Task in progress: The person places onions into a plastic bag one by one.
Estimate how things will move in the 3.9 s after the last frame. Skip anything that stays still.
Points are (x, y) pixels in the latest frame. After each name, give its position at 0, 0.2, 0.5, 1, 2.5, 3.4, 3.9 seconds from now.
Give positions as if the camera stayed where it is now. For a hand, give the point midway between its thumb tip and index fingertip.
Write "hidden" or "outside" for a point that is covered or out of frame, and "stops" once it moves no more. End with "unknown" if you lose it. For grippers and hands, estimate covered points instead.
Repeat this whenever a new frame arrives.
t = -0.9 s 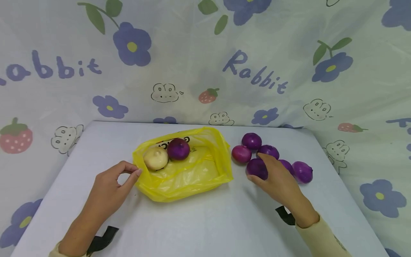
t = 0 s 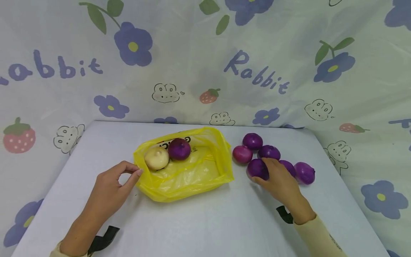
dark purple onion: (258, 169) (256, 169) (255, 170) (256, 170) (256, 170) (254, 167) (248, 163)
right hand: (252, 170) (251, 170) (250, 171) (251, 170) (250, 172) (248, 170) (242, 165)

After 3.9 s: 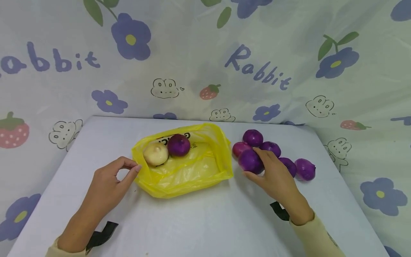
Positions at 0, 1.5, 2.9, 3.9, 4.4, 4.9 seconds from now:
dark purple onion: (250, 161) (217, 154) (198, 146) (195, 141) stops
right hand: (243, 162) (209, 156) (191, 146) (189, 142) stops

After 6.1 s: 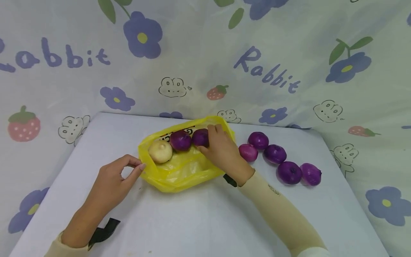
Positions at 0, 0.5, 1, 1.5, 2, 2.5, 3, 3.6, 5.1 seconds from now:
right hand: (196, 138) (202, 139) (219, 147) (238, 150) (245, 151) (247, 148) (243, 149) (241, 152) (240, 156)

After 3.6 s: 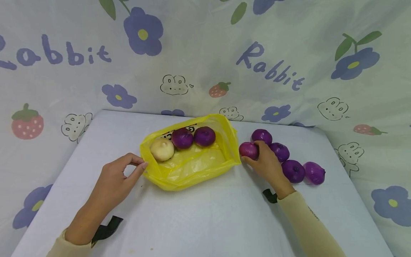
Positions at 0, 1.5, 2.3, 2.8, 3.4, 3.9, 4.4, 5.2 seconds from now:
magenta onion: (249, 151) (249, 155) (248, 156) (251, 155) (248, 153) (238, 158) (228, 158) (195, 152)
right hand: (244, 150) (242, 154) (240, 155) (243, 153) (240, 152) (231, 154) (219, 153) (189, 150)

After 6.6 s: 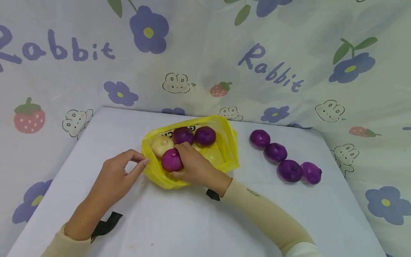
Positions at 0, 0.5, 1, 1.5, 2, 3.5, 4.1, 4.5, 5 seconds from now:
magenta onion: (172, 161) (168, 164) (164, 166) stops
right hand: (164, 163) (159, 165) (155, 167) (159, 167) (158, 169) (161, 171) (163, 163) (164, 164) (171, 166)

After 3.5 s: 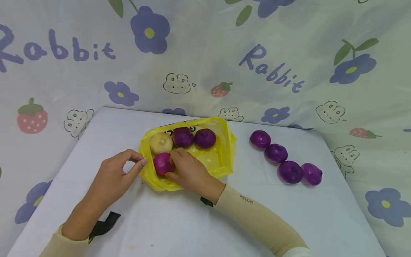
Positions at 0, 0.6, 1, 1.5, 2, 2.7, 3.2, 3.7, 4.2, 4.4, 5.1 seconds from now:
right hand: (161, 172) (163, 164) (164, 164) (172, 167) (183, 174) (203, 181) (215, 188) (226, 190) (241, 185) (250, 180) (285, 165)

